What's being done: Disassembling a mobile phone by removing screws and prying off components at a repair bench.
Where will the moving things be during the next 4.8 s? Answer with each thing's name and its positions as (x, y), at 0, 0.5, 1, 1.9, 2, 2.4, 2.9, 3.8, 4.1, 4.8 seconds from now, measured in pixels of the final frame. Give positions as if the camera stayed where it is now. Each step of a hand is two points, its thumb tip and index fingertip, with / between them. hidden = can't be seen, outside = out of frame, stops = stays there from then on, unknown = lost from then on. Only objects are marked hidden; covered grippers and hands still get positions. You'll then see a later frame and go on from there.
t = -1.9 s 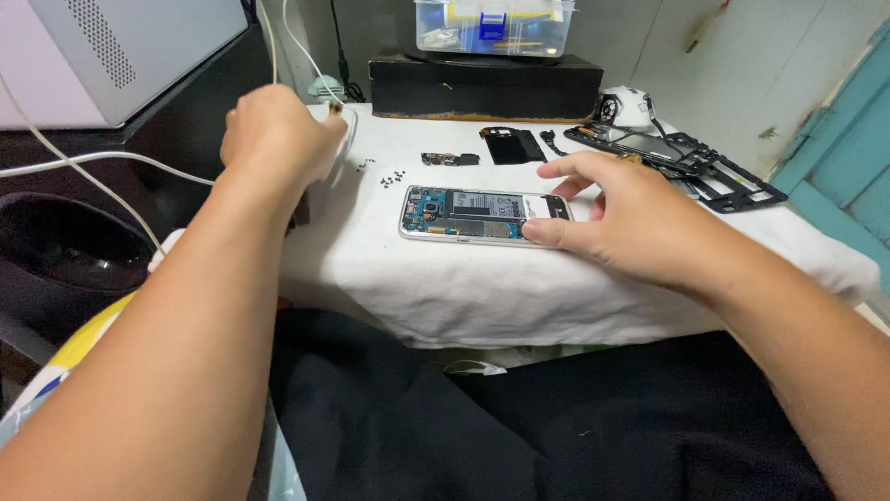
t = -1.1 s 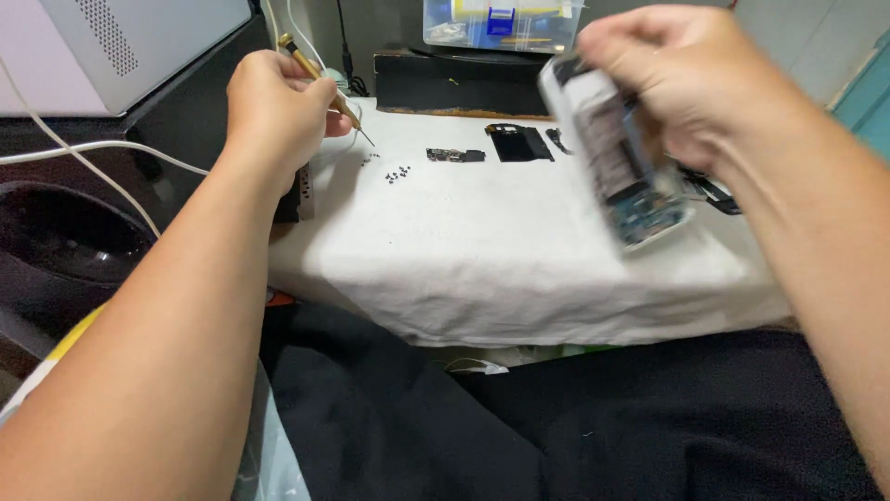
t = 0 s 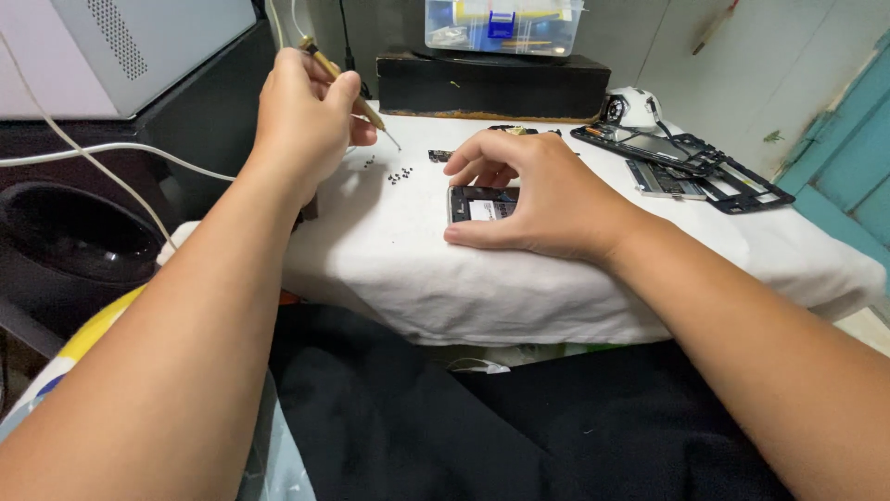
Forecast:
gold precision screwdriver: (352, 95) (319, 77) (336, 101) (341, 96) (346, 85) (426, 110) (430, 111) (434, 112) (408, 106) (441, 116)
left hand: (348, 73)/(330, 84) (307, 50)/(299, 62) (339, 77)/(314, 78) (343, 80)/(322, 86) (347, 64)/(326, 73) (427, 81)/(405, 101) (431, 81)/(409, 101) (439, 89)/(416, 101) (418, 84)/(378, 89) (452, 109)/(434, 52)
right hand: (451, 236)/(450, 184) (450, 226)/(460, 201) (449, 220)/(457, 206) (460, 194)/(459, 192) (467, 180)/(467, 172) (467, 182)/(476, 172) (472, 173)/(496, 185) (470, 172)/(493, 187) (461, 199)/(466, 178) (473, 233)/(467, 202)

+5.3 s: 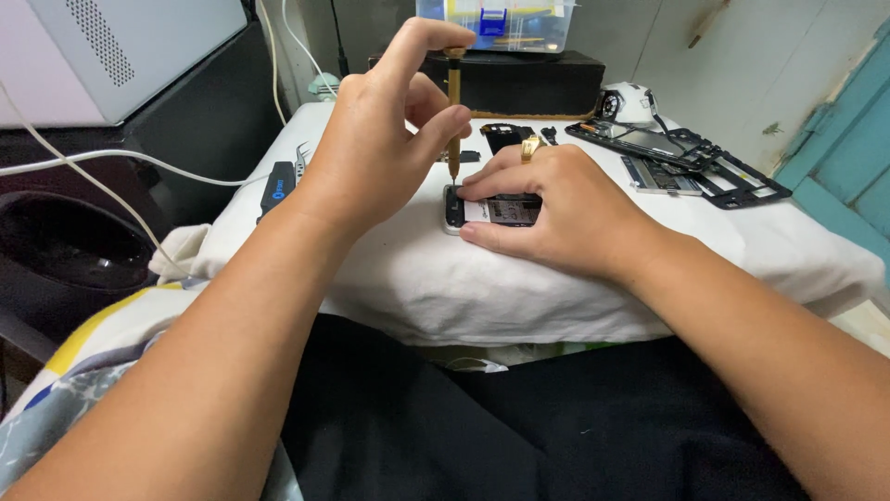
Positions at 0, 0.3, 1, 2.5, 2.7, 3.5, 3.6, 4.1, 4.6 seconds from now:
gold precision screwdriver: (455, 116) (458, 115) (456, 114) (453, 115) (448, 116) (451, 115) (439, 114) (392, 104) (412, 118)
left hand: (460, 117)/(468, 53) (445, 115)/(477, 49) (448, 119)/(475, 48) (461, 128)/(466, 51) (464, 116)/(456, 54) (460, 133)/(464, 51) (446, 121)/(439, 42) (398, 90)/(361, 36) (423, 99)/(390, 49)

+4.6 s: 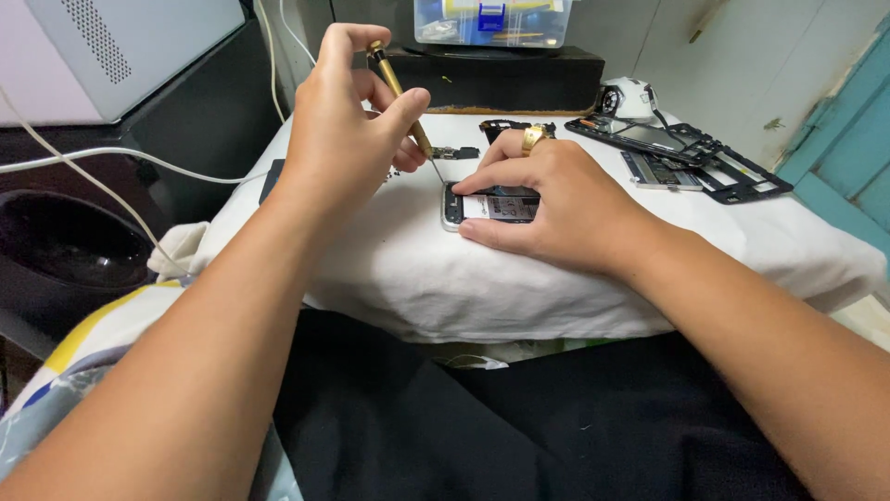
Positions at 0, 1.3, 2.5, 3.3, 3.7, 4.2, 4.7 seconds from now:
gold precision screwdriver: (410, 114) (424, 115) (425, 116) (424, 117) (427, 118) (432, 115) (459, 109)
left hand: (421, 95)/(388, 45) (439, 101)/(406, 53) (425, 104)/(404, 55) (422, 107)/(406, 57) (422, 109)/(405, 56) (429, 112)/(420, 49) (472, 102)/(481, 36)

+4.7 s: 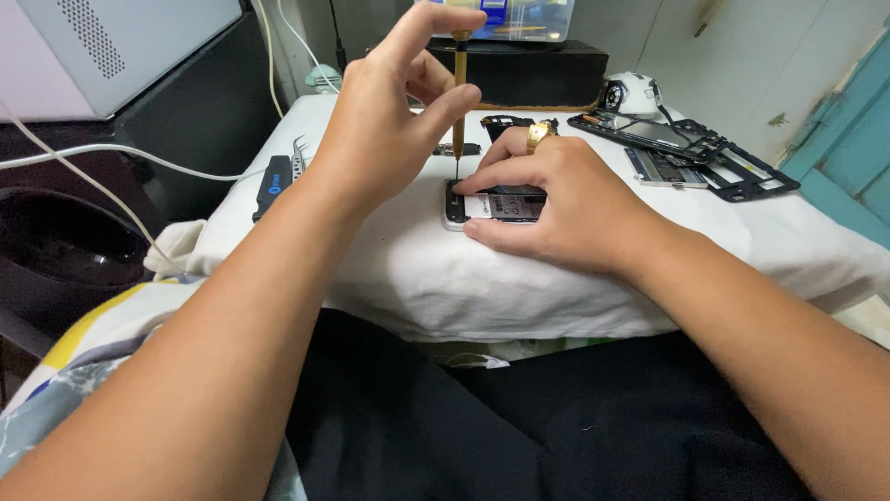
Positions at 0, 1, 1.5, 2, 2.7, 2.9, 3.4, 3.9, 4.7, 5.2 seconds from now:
gold precision screwdriver: (459, 104) (454, 103) (453, 103) (454, 103) (457, 104) (460, 103) (457, 105) (447, 102) (447, 104) (428, 95)
left hand: (473, 97)/(483, 29) (463, 100)/(469, 34) (460, 103)/(468, 37) (459, 110)/(474, 34) (463, 114)/(477, 37) (459, 107)/(484, 32) (447, 111)/(479, 32) (453, 116)/(455, 28) (451, 113)/(452, 30) (427, 103)/(421, 20)
right hand: (472, 229)/(454, 195) (471, 230)/(456, 195) (471, 229)/(457, 196) (471, 229)/(454, 194) (472, 230)/(456, 195) (470, 228)/(456, 195) (472, 229)/(456, 196) (471, 228)/(454, 195) (472, 229)/(455, 196) (467, 219)/(466, 167)

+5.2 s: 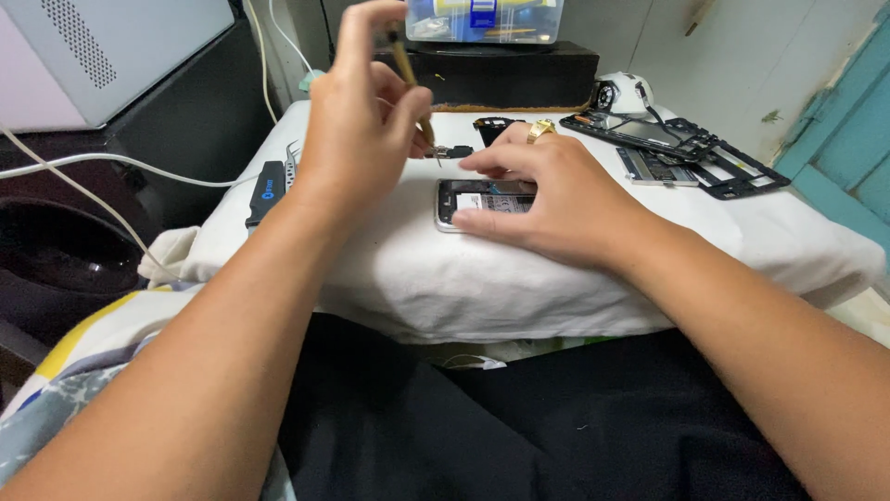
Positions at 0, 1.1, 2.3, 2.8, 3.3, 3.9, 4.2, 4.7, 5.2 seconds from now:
gold precision screwdriver: (416, 99) (385, 95) (431, 108) (429, 110) (430, 108) (434, 108) (435, 108) (429, 108) (391, 83)
left hand: (415, 107)/(407, 25) (385, 90)/(358, 24) (430, 115)/(434, 33) (432, 108)/(426, 33) (434, 105)/(432, 29) (433, 112)/(445, 28) (441, 118)/(446, 30) (441, 115)/(429, 29) (399, 77)/(362, 27)
right hand: (457, 221)/(456, 169) (488, 187)/(482, 183) (491, 187)/(484, 188) (489, 189)/(485, 191) (488, 190)/(484, 191) (478, 189)/(480, 206) (432, 204)/(468, 209) (431, 198)/(467, 180) (441, 210)/(453, 203)

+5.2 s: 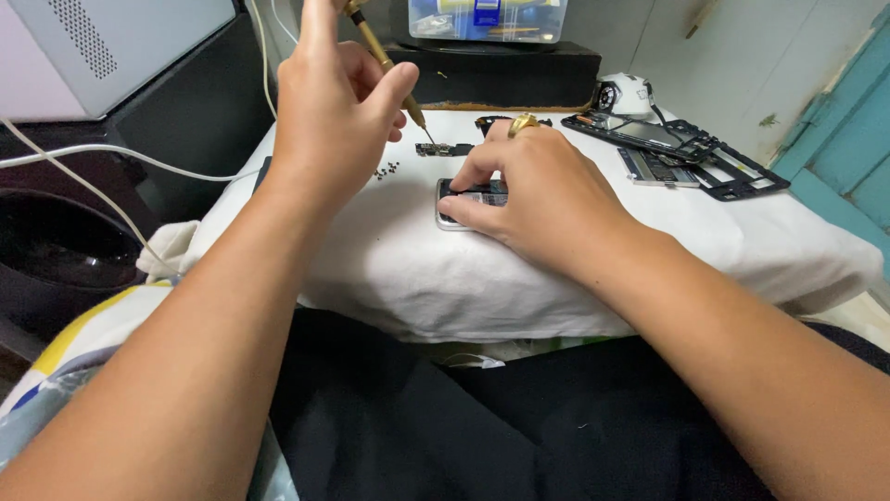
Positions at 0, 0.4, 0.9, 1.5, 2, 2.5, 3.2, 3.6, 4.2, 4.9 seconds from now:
gold precision screwdriver: (396, 79) (395, 88) (424, 103) (452, 114) (464, 110) (491, 109) (490, 109) (499, 108) stops
left hand: (404, 73)/(368, 22) (405, 80)/(372, 16) (435, 95)/(403, 32) (467, 109)/(441, 48) (481, 118)/(468, 39) (496, 105)/(523, 31) (500, 104)/(520, 41) (505, 108)/(535, 36) (519, 110)/(536, 36) (495, 103)/(537, 31)
right hand: (444, 208)/(456, 201) (434, 232)/(437, 201) (443, 238)/(441, 201) stops

